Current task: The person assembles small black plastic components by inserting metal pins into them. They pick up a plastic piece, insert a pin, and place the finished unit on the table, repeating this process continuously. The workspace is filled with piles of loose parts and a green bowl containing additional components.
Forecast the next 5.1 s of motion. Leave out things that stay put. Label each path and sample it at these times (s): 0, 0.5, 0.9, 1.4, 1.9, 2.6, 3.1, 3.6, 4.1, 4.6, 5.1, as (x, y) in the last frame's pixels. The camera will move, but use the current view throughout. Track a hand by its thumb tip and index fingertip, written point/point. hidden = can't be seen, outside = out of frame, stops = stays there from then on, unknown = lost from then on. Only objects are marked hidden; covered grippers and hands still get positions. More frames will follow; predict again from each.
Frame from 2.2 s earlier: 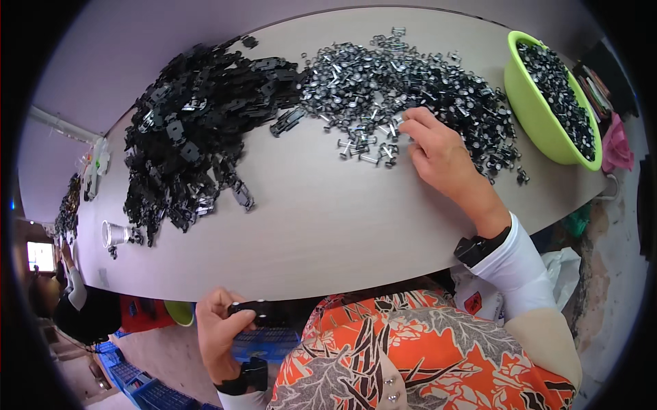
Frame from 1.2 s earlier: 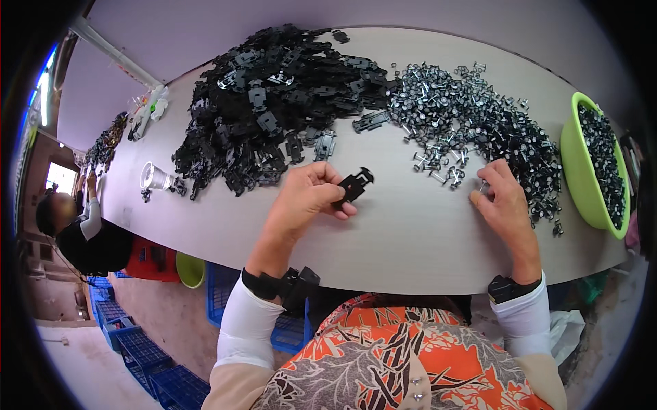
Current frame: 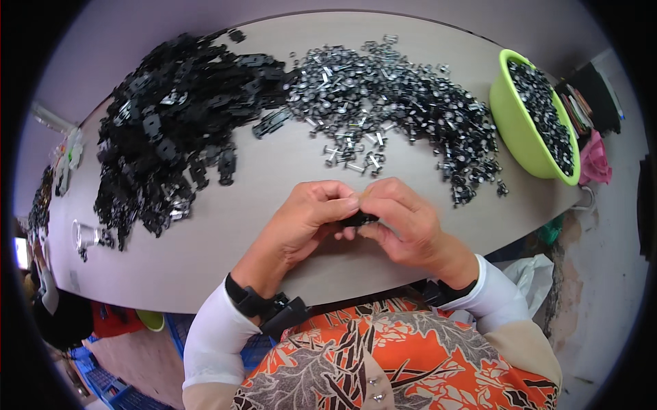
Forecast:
black plastic chassis: (355, 218) (344, 203) (346, 200) (345, 199) (343, 198) (350, 209) (354, 207) (322, 240) (201, 339) hidden hidden
black plastic chassis: (227, 166) (227, 166) (227, 166) (227, 166) (227, 166) (227, 166) (227, 166) (227, 166) (227, 166) (227, 166) (272, 186)
metal axle with wheels: hidden hidden hidden hidden hidden hidden hidden hidden (373, 167) (376, 164) (389, 188)
small black gearbox with axle: hidden (445, 168) (391, 216) hidden hidden (353, 211) (357, 204) hidden hidden hidden hidden
left hand: (356, 198)/(357, 204) (341, 187)/(346, 188) (342, 186)/(348, 184) (340, 184)/(347, 183) (334, 177)/(344, 180) (340, 184)/(361, 187) (345, 199)/(346, 206) (336, 241)/(324, 235) (202, 339)/(193, 343) (213, 190)/(199, 195) (263, 195)/(261, 184)
right hand: (363, 225)/(357, 204) (449, 176)/(444, 167) (415, 182)/(410, 178) (386, 225)/(386, 222) (390, 223)/(391, 220) (369, 222)/(365, 217) (374, 219)/(373, 218) (344, 257)/(323, 244) (384, 174)/(374, 157) (377, 177)/(381, 150) (393, 200)/(392, 182)

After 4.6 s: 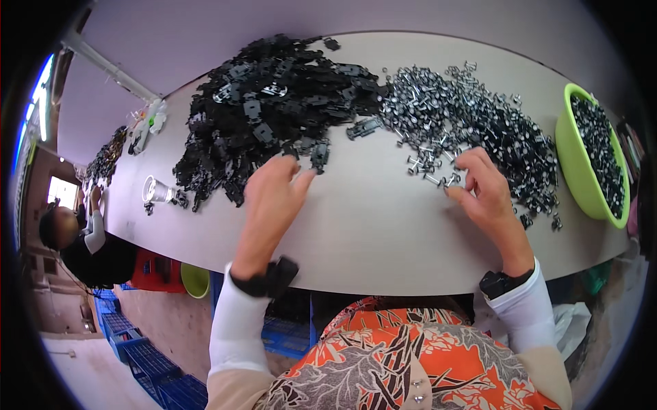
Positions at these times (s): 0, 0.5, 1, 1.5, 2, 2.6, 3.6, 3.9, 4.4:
black plastic chassis: (319, 156) (362, 181) (435, 220) (425, 207) (427, 208) (438, 221) (431, 212) stops
metal axle with wheels: (453, 179) (460, 203) (452, 211) (443, 219) (455, 217) (450, 221) (440, 213) stops
small black gearbox with axle: hidden hidden hidden hidden hidden hidden (482, 167) (475, 189) (476, 204)
left hand: (307, 173)/(293, 176) (351, 188)/(352, 178) (430, 229)/(435, 213) (432, 218)/(436, 195) (439, 206)/(434, 212) (443, 205)/(438, 214) (434, 202)/(433, 205) stops
right hand: (452, 191)/(459, 167) (462, 215)/(464, 198) (446, 228)/(446, 205) (439, 232)/(441, 210) (451, 228)/(455, 208) (444, 231)/(447, 206) (489, 178)/(484, 166) (482, 203)/(481, 194) (488, 201)/(479, 190)

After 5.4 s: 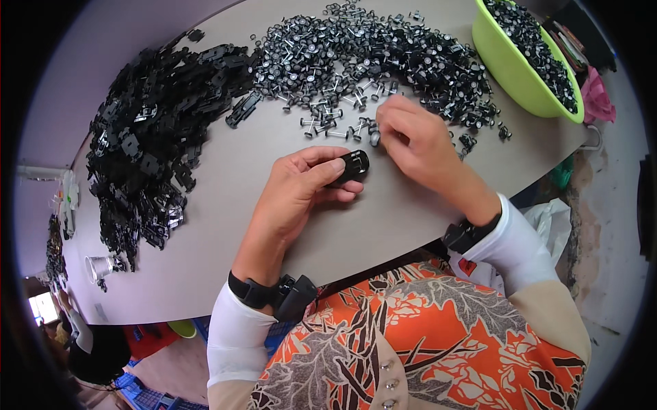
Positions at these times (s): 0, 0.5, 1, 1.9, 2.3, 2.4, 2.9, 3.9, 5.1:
black plastic chassis: (348, 167) (344, 163) (346, 169) (334, 178) (339, 178) (326, 181) (306, 239) (238, 340) hidden
black plastic chassis: (243, 109) (243, 109) (243, 109) (243, 109) (243, 109) (243, 109) (243, 109) (243, 109) (269, 166)
metal axle with wheels: hidden hidden hidden (433, 227) (433, 227) (433, 227) (389, 164) (383, 186) (360, 188)
small black gearbox with axle: (376, 136) (381, 107) (351, 167) (342, 177) (356, 179) (342, 182) (322, 245) hidden hidden
left hand: (342, 159)/(350, 155) (337, 159)/(344, 147) (327, 148)/(354, 149) (329, 162)/(333, 176) (336, 171)/(321, 173) (328, 179)/(305, 180) (301, 241)/(291, 213) (232, 339)/(227, 332) (272, 175)/(261, 150)
right hand: (394, 133)/(388, 126) (391, 113)/(394, 115) (372, 167)/(368, 167) (353, 187)/(336, 179) (377, 189)/(357, 167) (423, 202)/(411, 189) (396, 169)/(390, 159) (391, 183)/(387, 175) (366, 201)/(360, 188)

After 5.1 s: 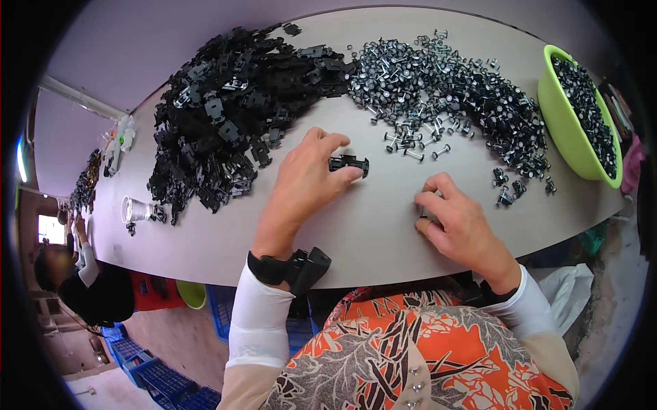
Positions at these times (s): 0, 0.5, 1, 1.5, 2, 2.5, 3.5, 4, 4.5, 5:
black plastic chassis: (348, 165) (382, 170) (420, 185) (423, 198) (425, 198) (433, 203) (400, 183) (416, 190) (415, 196) (405, 221)
metal axle with wheels: (422, 208) (429, 200) (442, 192) (438, 204) (435, 203) (443, 207) (407, 187) (428, 196) hidden hidden
small black gearbox with axle: hidden hidden hidden hidden hidden hidden (461, 188) (442, 190) (417, 194) hidden
left hand: (346, 175)/(342, 150) (393, 162)/(392, 161) (425, 187)/(421, 174) (418, 178)/(418, 191) (421, 178)/(422, 191) (426, 184)/(427, 196) (385, 166)/(392, 170) (395, 168)/(411, 179) (407, 179)/(413, 195) (399, 222)/(376, 219)
right hand: (424, 221)/(423, 207) (423, 214)/(426, 188) (437, 202)/(441, 176) (435, 216)/(442, 191) (431, 212)/(436, 189) (432, 220)/(445, 200) (472, 216)/(467, 213) (454, 198)/(451, 195) (427, 203)/(422, 200) (423, 238)/(412, 222)

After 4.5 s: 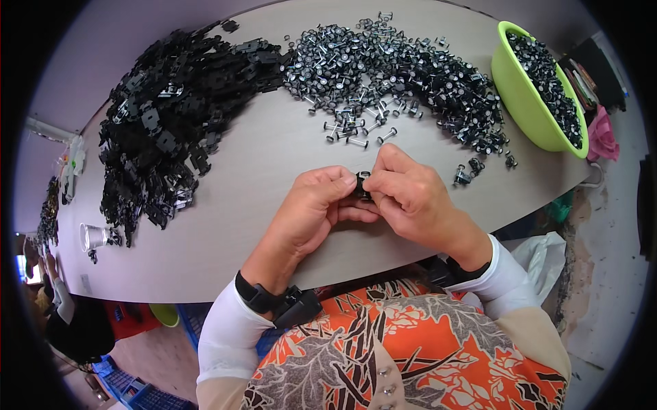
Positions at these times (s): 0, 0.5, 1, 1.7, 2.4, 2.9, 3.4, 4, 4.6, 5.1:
black plastic chassis: (361, 187) (345, 215) (229, 326) hidden hidden hidden hidden hidden hidden hidden
black plastic chassis: hidden hidden hidden (277, 154) (321, 142) (352, 157) (365, 182) (372, 191) (366, 182) (366, 173)
metal axle with wheels: hidden hidden hidden hidden (387, 146) (392, 161) (384, 181) (387, 189) (379, 180) hidden
small black gearbox with axle: hidden hidden hidden hidden hidden hidden (464, 174) (462, 178) (418, 173) (373, 169)
left hand: (353, 169)/(360, 185) (348, 216)/(324, 215) (233, 334)/(220, 336) (248, 192)/(238, 155) (306, 154)/(310, 132) (358, 162)/(353, 153) (365, 158)/(371, 171) (368, 171)/(373, 175) (363, 166)/(366, 167) (351, 146)/(376, 156)
right hand: (377, 192)/(370, 189) (377, 229)/(360, 215) (391, 142)/(395, 135) (390, 145)/(390, 141) (389, 154)/(388, 141) (394, 172)/(389, 146) (388, 193)/(384, 172) (471, 192)/(464, 184) (434, 165)/(428, 155) (389, 177)/(383, 174)

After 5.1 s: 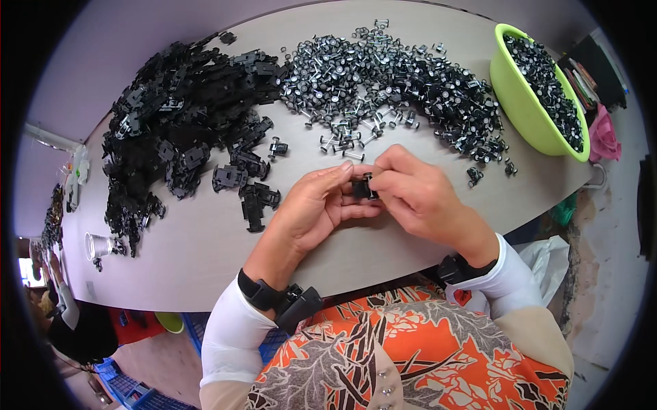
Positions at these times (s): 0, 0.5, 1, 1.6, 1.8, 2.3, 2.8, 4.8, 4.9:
black plastic chassis: (362, 188) (364, 193) (281, 273) hidden hidden hidden hidden hidden hidden
black plastic chassis: (263, 194) (263, 194) (263, 194) (263, 194) (262, 195) (262, 196) (292, 201) (369, 225) (370, 226)
metal axle with wheels: hidden hidden hidden (370, 181) (372, 182) (370, 193) (375, 189) (381, 227) (382, 229)
small black gearbox with axle: (368, 186) (367, 190) (300, 274) hidden hidden hidden hidden hidden hidden
small black gearbox with axle: (278, 149) (278, 149) (278, 149) (278, 149) (278, 149) (278, 149) (278, 149) (330, 164) (332, 166)
left hand: (347, 161)/(372, 170) (357, 179)/(357, 192) (282, 274)/(259, 274) (243, 254)/(239, 245) (280, 157)/(278, 141) (258, 200)/(246, 179) (295, 215)/(288, 178) (377, 228)/(380, 222) (377, 228)/(380, 222)
right hand: (385, 192)/(378, 189) (377, 194)/(375, 195) (357, 219)/(336, 210) (381, 186)/(374, 178) (385, 198)/(375, 182) (377, 203)/(371, 188) (383, 198)/(372, 183) (346, 165)/(340, 164) (349, 165)/(343, 164)

